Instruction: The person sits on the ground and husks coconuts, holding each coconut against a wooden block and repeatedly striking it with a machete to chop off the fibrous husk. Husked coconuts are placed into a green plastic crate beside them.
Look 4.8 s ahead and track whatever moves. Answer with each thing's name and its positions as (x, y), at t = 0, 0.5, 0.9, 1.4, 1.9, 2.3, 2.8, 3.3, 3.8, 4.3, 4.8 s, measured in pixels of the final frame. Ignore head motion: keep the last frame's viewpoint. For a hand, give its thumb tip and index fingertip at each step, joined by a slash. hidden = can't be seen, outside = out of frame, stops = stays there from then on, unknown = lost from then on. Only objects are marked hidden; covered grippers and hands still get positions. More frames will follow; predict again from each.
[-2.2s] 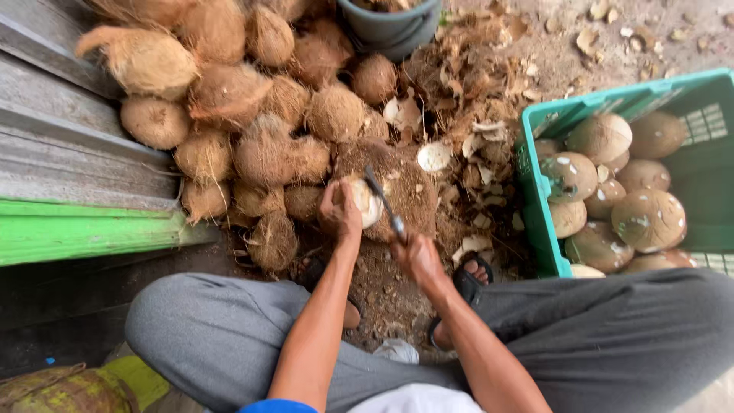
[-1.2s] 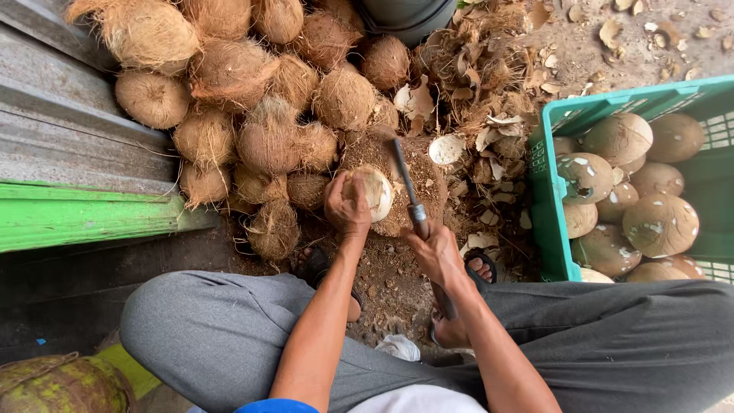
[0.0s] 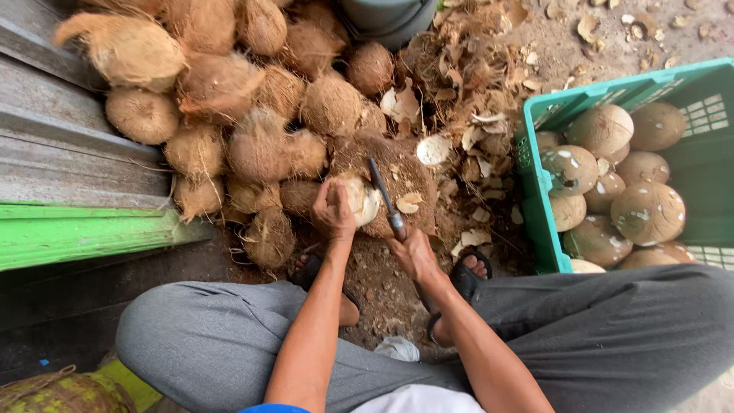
machete with wooden handle: (396, 220) (399, 219) (403, 214) (407, 212) (388, 222) (382, 221) (409, 210) (394, 224) (393, 221) (391, 219) (396, 210)

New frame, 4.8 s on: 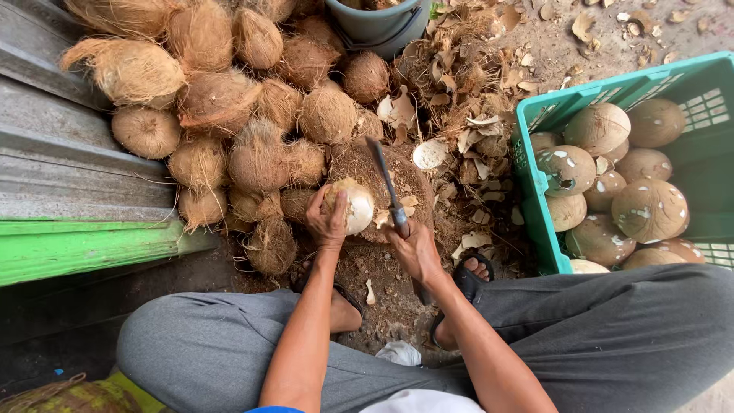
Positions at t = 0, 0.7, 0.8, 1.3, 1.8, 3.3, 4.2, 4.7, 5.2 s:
pale partly shelled coconut: (349, 206) (350, 201) (351, 200) (356, 195) (357, 195) (372, 200) (346, 201) (350, 199) (358, 199)
machete with wooden handle: (398, 215) (410, 209) (412, 204) (409, 210) (391, 217) (405, 217) (393, 228) (391, 220) (393, 217)
left hand: (340, 191)/(333, 186) (326, 177)/(332, 182) (327, 175)/(336, 182) (336, 168)/(344, 179) (334, 168)/(344, 180) (363, 180)/(355, 181) (323, 174)/(326, 184) (331, 167)/(337, 178) (334, 176)/(341, 189)
right hand: (388, 232)/(402, 247) (399, 227)/(411, 233) (399, 226)/(408, 229) (391, 225)/(395, 235) (385, 229)/(391, 241) (399, 230)/(404, 244) (384, 244)/(401, 254) (382, 234)/(398, 247) (386, 233)/(393, 242)

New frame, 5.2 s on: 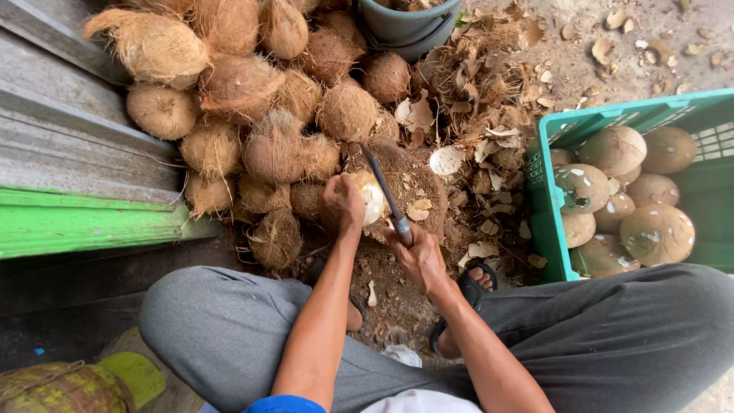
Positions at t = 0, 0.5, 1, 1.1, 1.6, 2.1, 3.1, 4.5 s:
left hand: (341, 173)/(346, 187) (357, 171)/(345, 180) (359, 175)/(339, 178) (357, 175)/(337, 180) (356, 180)/(340, 183) (347, 180)/(339, 182) (345, 180)/(338, 181) (353, 184)/(331, 180)
right hand: (391, 235)/(396, 245) (398, 232)/(410, 247) (395, 234)/(403, 247) (395, 233)/(403, 246) (403, 236)/(411, 250) (392, 242)/(396, 250) (401, 232)/(408, 247) (398, 234)/(410, 249)

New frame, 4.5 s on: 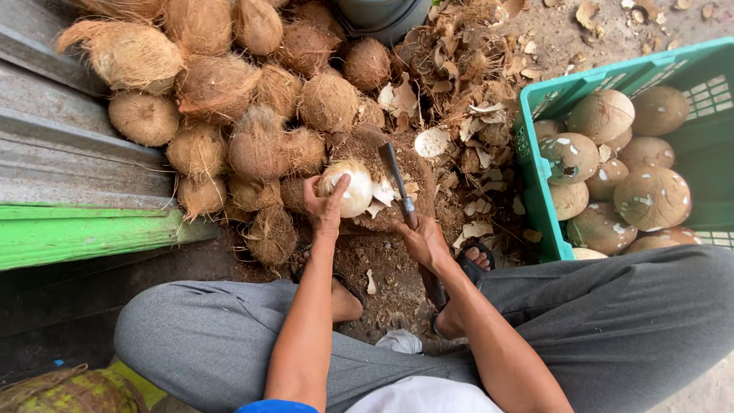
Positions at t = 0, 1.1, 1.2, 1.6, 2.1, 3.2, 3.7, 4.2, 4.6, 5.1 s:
pale partly shelled coconut: (346, 188) (300, 178) (310, 179) (352, 191) (358, 187) (365, 188) (367, 192) (366, 192) (361, 189) (359, 188)
machete with wooden handle: (408, 206) (412, 220) (442, 196) (416, 201) (414, 201) (421, 202) (403, 209) (408, 213) (420, 202) (400, 209)
left hand: (345, 176)/(325, 174) (293, 163)/(281, 172) (308, 166)/(292, 168) (350, 171)/(329, 159) (342, 155)/(343, 161) (352, 162)/(349, 165) (353, 164)/(350, 167) (354, 166)/(350, 165) (350, 163)/(349, 164) (349, 159)/(346, 162)
right hand: (395, 222)/(408, 236) (410, 235)/(424, 238) (429, 217)/(436, 223) (410, 215)/(420, 224) (399, 213)/(411, 229) (402, 217)/(410, 229) (399, 221)/(399, 232) (400, 225)/(410, 234) (403, 215)/(418, 234) (392, 221)/(393, 231)

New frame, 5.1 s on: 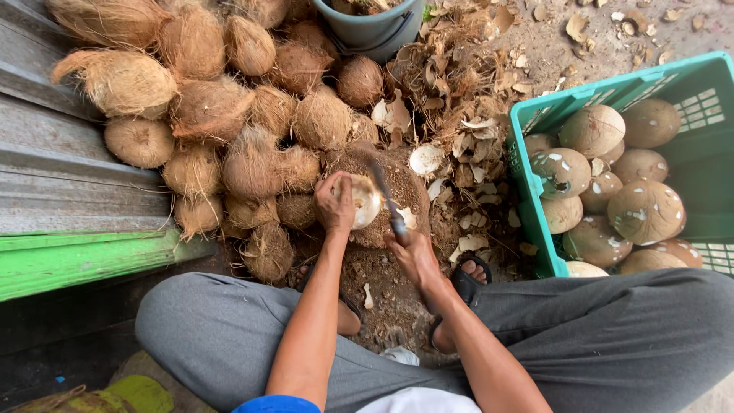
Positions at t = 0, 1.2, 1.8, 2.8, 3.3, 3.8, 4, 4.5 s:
right hand: (389, 234)/(390, 244) (396, 236)/(400, 248) (394, 241)/(397, 251) (383, 235)/(397, 252) (388, 233)/(393, 244) (395, 232)/(401, 238) (387, 235)/(399, 250) (392, 240)/(404, 253)

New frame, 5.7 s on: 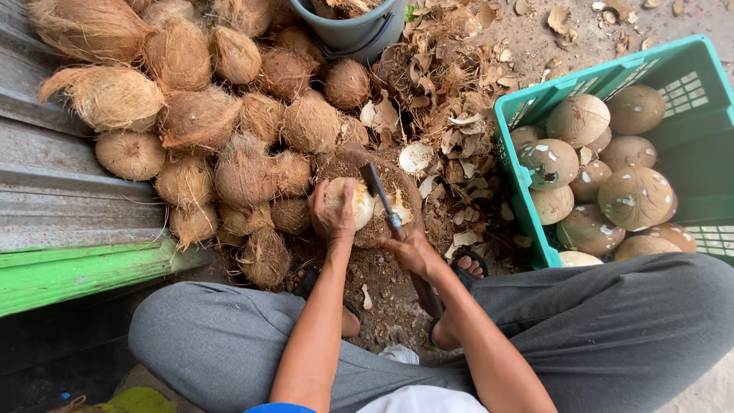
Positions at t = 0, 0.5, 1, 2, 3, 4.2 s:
right hand: (382, 238)/(398, 247) (389, 231)/(397, 245) (393, 236)/(397, 248) (387, 237)/(399, 250) (401, 240)/(401, 241) (395, 232)/(406, 243)

